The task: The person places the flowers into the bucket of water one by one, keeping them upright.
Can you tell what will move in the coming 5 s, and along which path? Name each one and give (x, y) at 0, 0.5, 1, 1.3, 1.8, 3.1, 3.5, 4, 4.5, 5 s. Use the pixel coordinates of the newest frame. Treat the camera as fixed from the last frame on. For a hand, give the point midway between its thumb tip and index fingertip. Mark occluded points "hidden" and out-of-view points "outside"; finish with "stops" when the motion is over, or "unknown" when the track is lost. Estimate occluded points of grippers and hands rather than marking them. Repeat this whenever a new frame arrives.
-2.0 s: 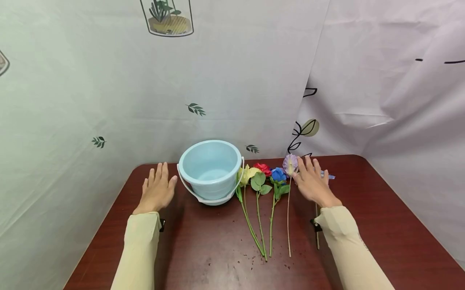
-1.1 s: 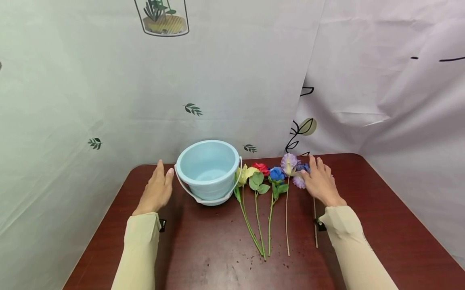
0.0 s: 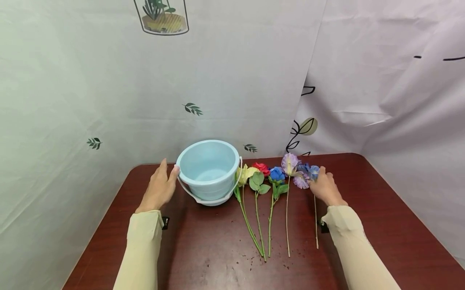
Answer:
blue iris flower: (312, 172) (312, 172) (310, 171) (309, 171) (309, 171) (303, 151) (303, 138) (306, 127) (312, 118) (308, 114)
right hand: (317, 174) (313, 193) (314, 196) (315, 196) (317, 195) (310, 173) (305, 161) (301, 150) (300, 138) (293, 132)

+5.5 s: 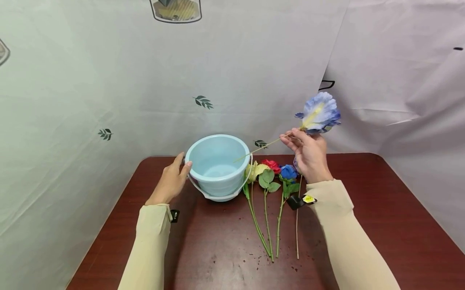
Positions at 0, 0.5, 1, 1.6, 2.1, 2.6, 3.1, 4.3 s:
blue iris flower: (320, 113) (298, 118) (286, 119) (275, 125) (265, 128) (257, 132) (255, 135) (248, 133)
right hand: (293, 127) (275, 133) (264, 135) (255, 139) (249, 144) (244, 149) (245, 151) (282, 154)

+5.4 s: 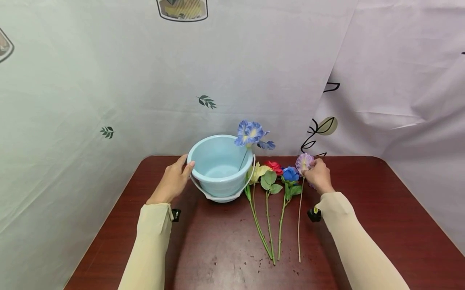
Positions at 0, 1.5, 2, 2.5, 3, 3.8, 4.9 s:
purple iris flower: (305, 164) (304, 162) (305, 157) (303, 143) (302, 131) (306, 118) (318, 113)
right hand: (308, 169) (307, 177) (307, 171) (303, 159) (301, 146) (297, 134) (306, 120)

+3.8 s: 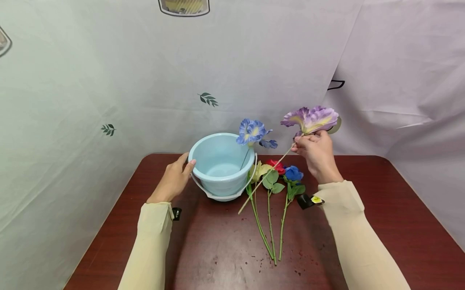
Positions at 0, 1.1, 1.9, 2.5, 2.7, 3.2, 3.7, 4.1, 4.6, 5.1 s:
purple iris flower: (314, 120) (330, 114) (297, 118) (284, 124) (277, 126) (278, 127) (278, 130) (277, 132) (276, 135) (277, 146)
right hand: (300, 133) (310, 119) (281, 127) (267, 135) (266, 137) (266, 139) (272, 138) (280, 133) (295, 130) (303, 129)

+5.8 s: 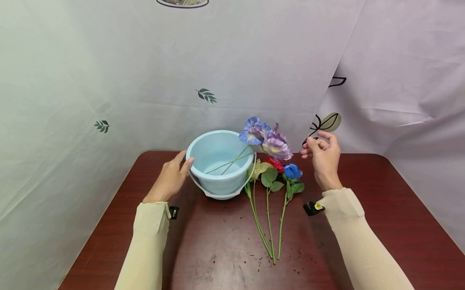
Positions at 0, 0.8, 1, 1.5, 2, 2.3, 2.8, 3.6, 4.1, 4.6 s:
right hand: (312, 134) (300, 154) (295, 160) (293, 166) (290, 171) (288, 175) (287, 176) (290, 178) (291, 177) (297, 173)

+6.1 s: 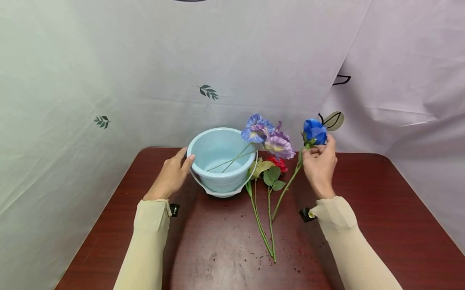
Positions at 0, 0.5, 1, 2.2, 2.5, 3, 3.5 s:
blue rose: (315, 132) (323, 123) (329, 117) (344, 99) (343, 98) (317, 106) (295, 117)
right hand: (314, 141) (319, 131) (321, 126) (329, 109) (327, 108) (304, 114) (284, 125)

